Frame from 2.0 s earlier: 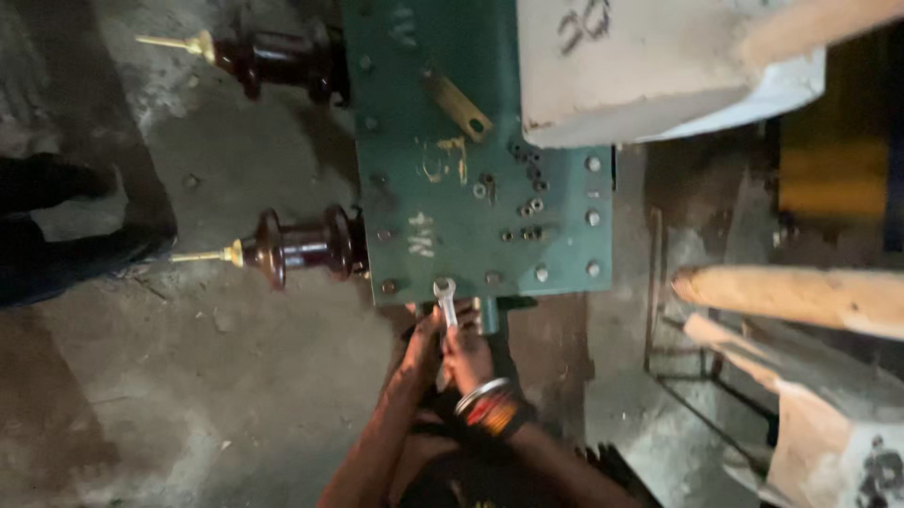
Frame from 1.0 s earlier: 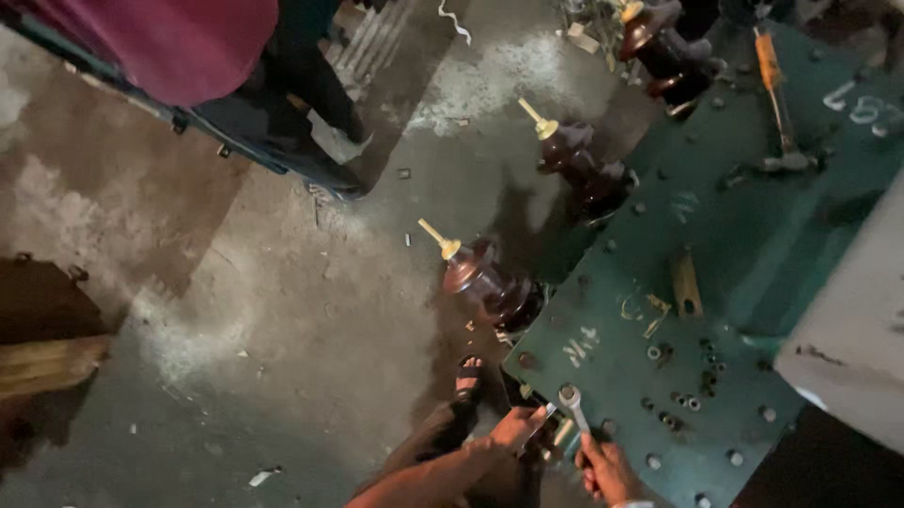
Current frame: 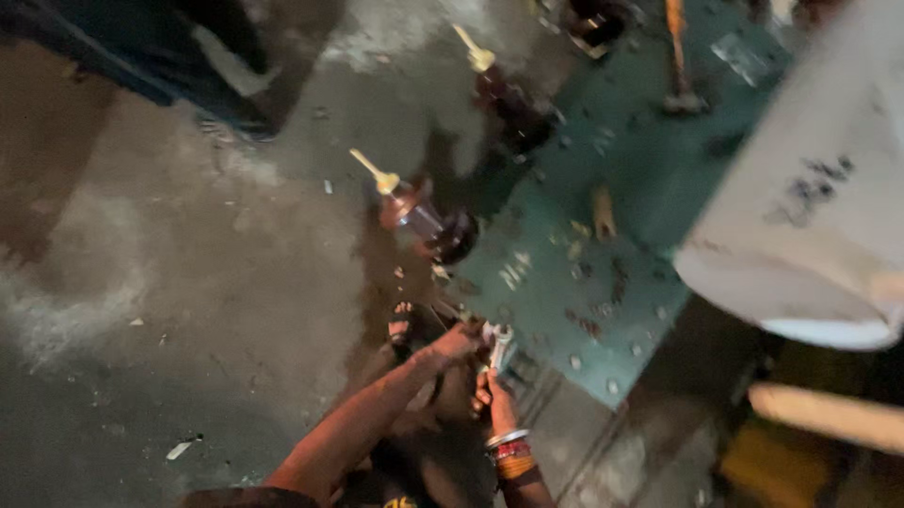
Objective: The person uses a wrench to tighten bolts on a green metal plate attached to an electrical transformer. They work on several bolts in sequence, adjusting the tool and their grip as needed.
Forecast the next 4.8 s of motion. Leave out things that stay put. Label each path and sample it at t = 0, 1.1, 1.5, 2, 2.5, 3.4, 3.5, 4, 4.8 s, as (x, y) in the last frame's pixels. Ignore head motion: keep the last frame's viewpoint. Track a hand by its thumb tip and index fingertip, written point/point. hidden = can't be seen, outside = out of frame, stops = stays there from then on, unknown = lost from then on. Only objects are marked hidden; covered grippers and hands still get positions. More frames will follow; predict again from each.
silver open-end wrench: (496, 358) (524, 328) (500, 294) (493, 298) (463, 329) (487, 273) (499, 277) (508, 307) (530, 311)
left hand: (493, 338)/(499, 332) (448, 295)/(460, 276) (449, 291)/(459, 281) (449, 291)/(460, 282) (446, 297)/(461, 284) (444, 291)/(459, 283) (446, 291)/(461, 282) stops
right hand: (493, 371)/(480, 384) (534, 337)/(535, 339) (513, 296)/(512, 294) (504, 299)/(506, 304) (461, 357)/(457, 330) (481, 264)/(489, 270) (491, 274)/(492, 283) (535, 314)/(518, 298) (491, 298)/(490, 297)

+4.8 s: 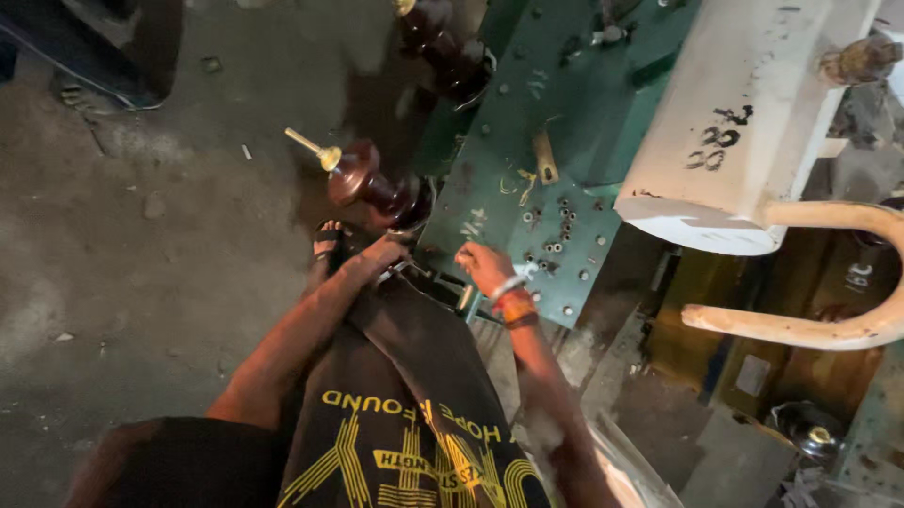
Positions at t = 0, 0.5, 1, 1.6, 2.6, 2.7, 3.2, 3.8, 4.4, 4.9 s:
silver open-end wrench: (496, 264) (466, 231) (463, 247) (470, 247) (460, 280) (459, 266) (458, 253) (453, 253) (449, 253) (468, 250)
right hand: (459, 259)/(457, 257) (439, 249)/(434, 242) (445, 251)/(442, 243) (437, 252)/(435, 245) (458, 270)/(455, 263) (456, 260)/(457, 252) (447, 258)/(444, 245) (434, 249)/(434, 265) (434, 242)/(428, 249) (431, 251)/(436, 248)

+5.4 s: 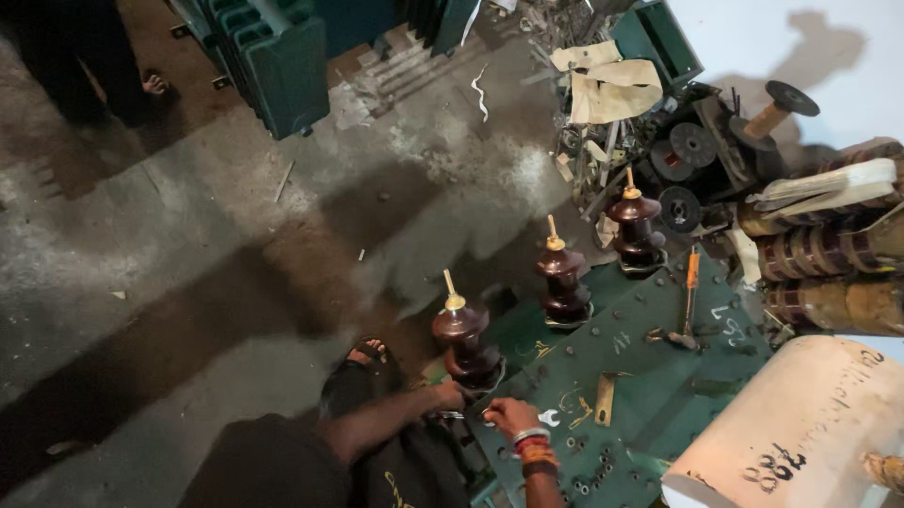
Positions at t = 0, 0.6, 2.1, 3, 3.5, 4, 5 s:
silver open-end wrench: (518, 418) (514, 407) (450, 411) (506, 421) (514, 430) (463, 406) (537, 412)
left hand: (467, 411)/(483, 404) (472, 407)/(484, 405) (465, 400)/(479, 408) (467, 404)/(471, 406) (465, 406)/(477, 407) (457, 396)/(468, 384) (464, 406)/(480, 398)
right hand: (482, 413)/(488, 412) (485, 416)/(485, 405) (469, 405)/(462, 408) (489, 410)/(491, 414) (515, 438)/(526, 438) (461, 419)/(459, 398) (539, 405)/(532, 397)

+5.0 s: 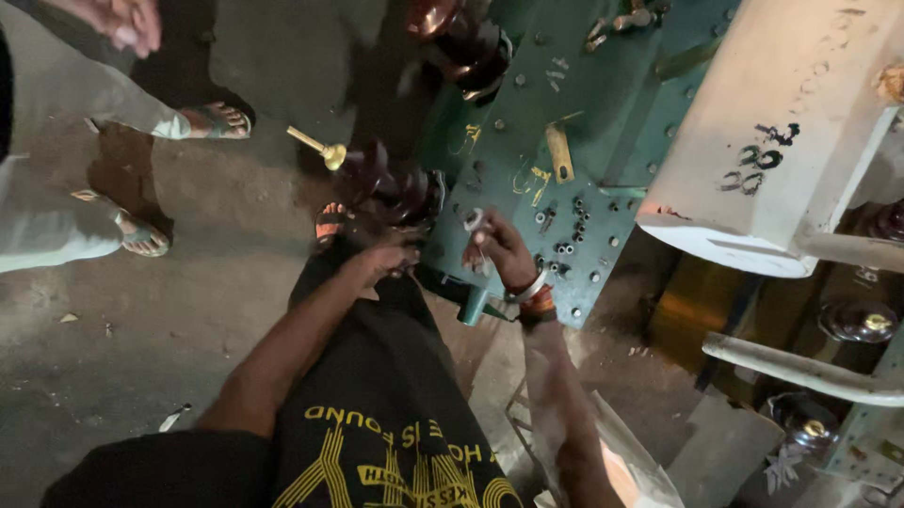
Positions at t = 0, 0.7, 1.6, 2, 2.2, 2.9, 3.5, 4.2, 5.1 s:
silver open-end wrench: (479, 241) (479, 244) (469, 259) (409, 252) (407, 231) (482, 238) (476, 234) (476, 234) (406, 262)
silver open-end wrench: hidden hidden (387, 279) (393, 270) (397, 264) (409, 248) stops
left hand: (416, 258)/(430, 236) (418, 253)/(428, 239) (418, 254)/(429, 247) (415, 275)/(430, 258) (419, 274)/(430, 257) (417, 247)/(433, 242) (412, 249)/(433, 240) (414, 248)/(433, 241) (420, 269)/(440, 255)
right hand: (476, 236)/(467, 228) (445, 249)/(443, 243) (477, 265)/(488, 264) (419, 250)/(398, 248) (408, 224)/(397, 212) (457, 244)/(452, 233) (451, 248)/(446, 239) (448, 248)/(445, 238) (426, 263)/(411, 261)

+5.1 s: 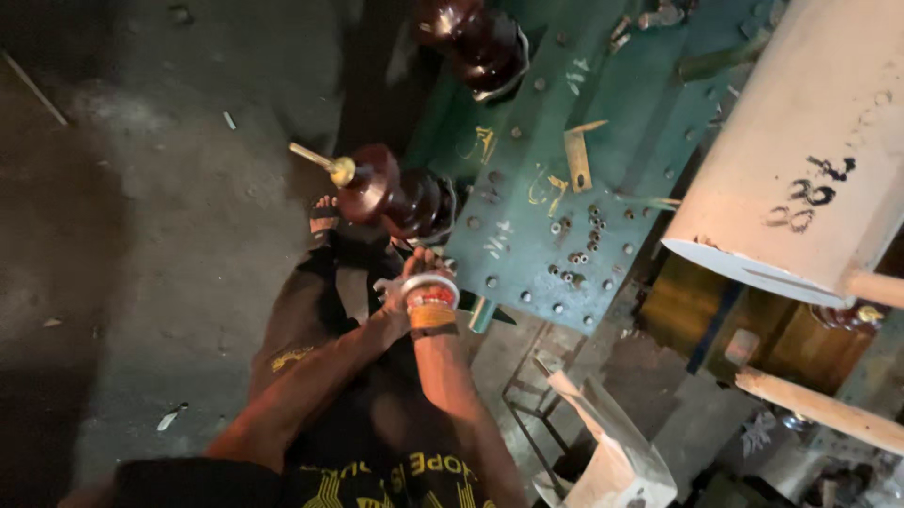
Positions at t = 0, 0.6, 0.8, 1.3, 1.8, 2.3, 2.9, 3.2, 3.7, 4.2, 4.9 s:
silver open-end wrench: (415, 278) (505, 277) (493, 248) (490, 254) (483, 287) (422, 257) (501, 256) (480, 242) (492, 269) (414, 263) (507, 268)
left hand: (431, 286)/(451, 270) (431, 265)/(440, 257) (429, 260)/(440, 254) (431, 267)/(442, 256) (432, 280)/(442, 262) (432, 289)/(445, 263) (426, 263)/(446, 256) (427, 264)/(445, 254) (431, 269)/(440, 257) (429, 271)/(433, 262) (429, 264)/(441, 240)
right hand: (436, 279)/(421, 277) (469, 270)/(470, 266) (464, 262)/(461, 254) (454, 270)/(457, 267) (475, 291)/(486, 294) (418, 270)/(411, 265) (474, 260)/(468, 254) (462, 263)/(460, 260) (470, 268)/(488, 272) (434, 255)/(422, 253) (485, 267)/(485, 268)

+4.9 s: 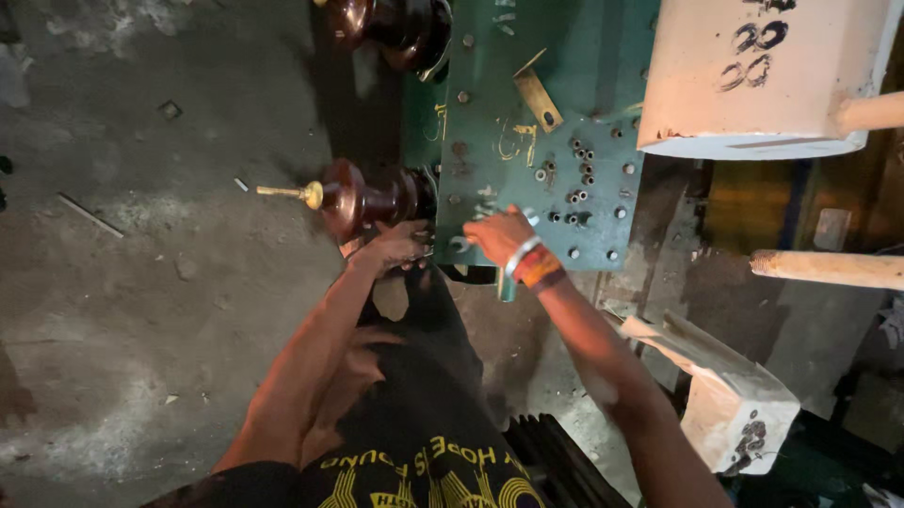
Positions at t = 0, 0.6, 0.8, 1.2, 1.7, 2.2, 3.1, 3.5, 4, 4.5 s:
silver open-end wrench: (494, 231) (486, 243) (478, 262) (414, 240) (498, 261) (486, 229) (482, 241) (449, 279) (455, 275) (491, 235)
silver open-end wrench: (411, 261) (412, 268) (418, 271) (430, 276) (398, 277) (403, 267) (402, 267) (418, 276) (415, 276) (402, 257)
left hand: (423, 251)/(430, 225) (425, 252)/(426, 251) (426, 260)/(424, 254) (422, 280)/(432, 269) (417, 267)/(428, 253) (426, 257)/(437, 243) (425, 251)/(434, 235) (412, 246)/(435, 240) (423, 260)/(435, 253) (428, 248)/(434, 242)
right hand: (472, 238)/(473, 238) (489, 247)/(503, 235) (476, 261)/(495, 251) (430, 262)/(387, 225) (507, 262)/(507, 260) (489, 224)/(490, 221) (483, 235)/(497, 238) (436, 295)/(442, 300) (448, 284)/(433, 287) (493, 235)/(496, 236)

